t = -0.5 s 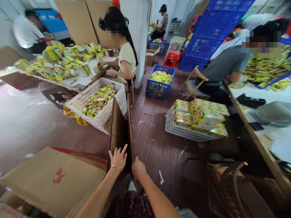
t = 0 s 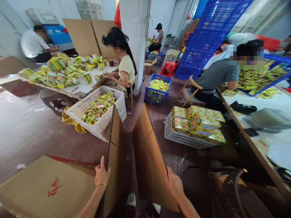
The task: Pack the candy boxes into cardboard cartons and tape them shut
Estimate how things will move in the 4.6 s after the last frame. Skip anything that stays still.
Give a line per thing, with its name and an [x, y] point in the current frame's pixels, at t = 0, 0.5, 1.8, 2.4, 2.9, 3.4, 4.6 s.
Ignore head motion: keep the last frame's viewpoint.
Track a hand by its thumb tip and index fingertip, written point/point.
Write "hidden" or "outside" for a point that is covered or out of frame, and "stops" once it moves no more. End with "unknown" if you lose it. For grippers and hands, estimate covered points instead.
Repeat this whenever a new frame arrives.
brown cardboard carton: [150, 157] [164, 153] [181, 160] [184, 160] [174, 162] [173, 160] [179, 154]
flat cardboard carton with red print: [116, 160] [115, 155] [116, 148] stops
left hand: [108, 166]/[105, 159] [114, 160]/[105, 155] [157, 162]/[148, 155] [163, 143]/[159, 143] [173, 160]/[168, 157] [170, 165]/[169, 156] [170, 146]/[166, 139]
right hand: [167, 171]/[167, 168] [176, 189]/[176, 183] [211, 182]/[213, 179] [208, 179]/[215, 177] [182, 159]/[191, 162] [176, 161]/[175, 150] [192, 149]/[197, 142]

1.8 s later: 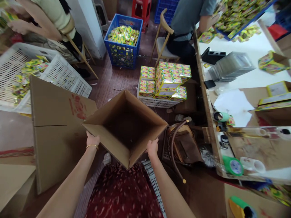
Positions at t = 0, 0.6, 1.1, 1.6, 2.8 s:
brown cardboard carton: [126, 127] [128, 127] [125, 129] [125, 127] [127, 121]
left hand: [99, 135]/[89, 131] [107, 115]/[105, 116] [124, 127]/[122, 125] [121, 132]/[123, 124] [123, 115]/[119, 109]
right hand: [149, 139]/[154, 136] [147, 138]/[156, 133] [133, 125]/[143, 125] [129, 127]/[129, 118] [138, 115]/[145, 106]

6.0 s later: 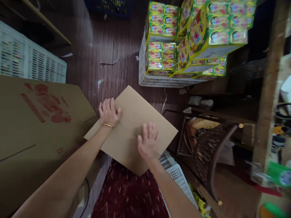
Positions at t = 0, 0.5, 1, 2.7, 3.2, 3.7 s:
brown cardboard carton: [131, 129] [133, 132] [130, 129] hidden [137, 130] [133, 132]
yellow tape dispenser with green roll: [272, 212] [272, 212] [272, 212] hidden hidden [238, 179]
right hand: [142, 136]/[147, 126] [130, 136]/[134, 125] [131, 136]/[136, 125] unknown

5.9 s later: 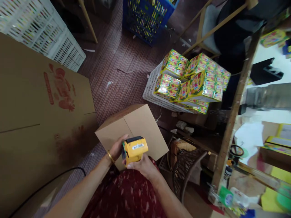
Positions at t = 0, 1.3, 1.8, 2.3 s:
yellow tape dispenser with green roll: [135, 149] [135, 151] [130, 132] hidden
right hand: [126, 164]/[127, 156] [136, 159]/[137, 154] [129, 137]/[132, 137] unknown

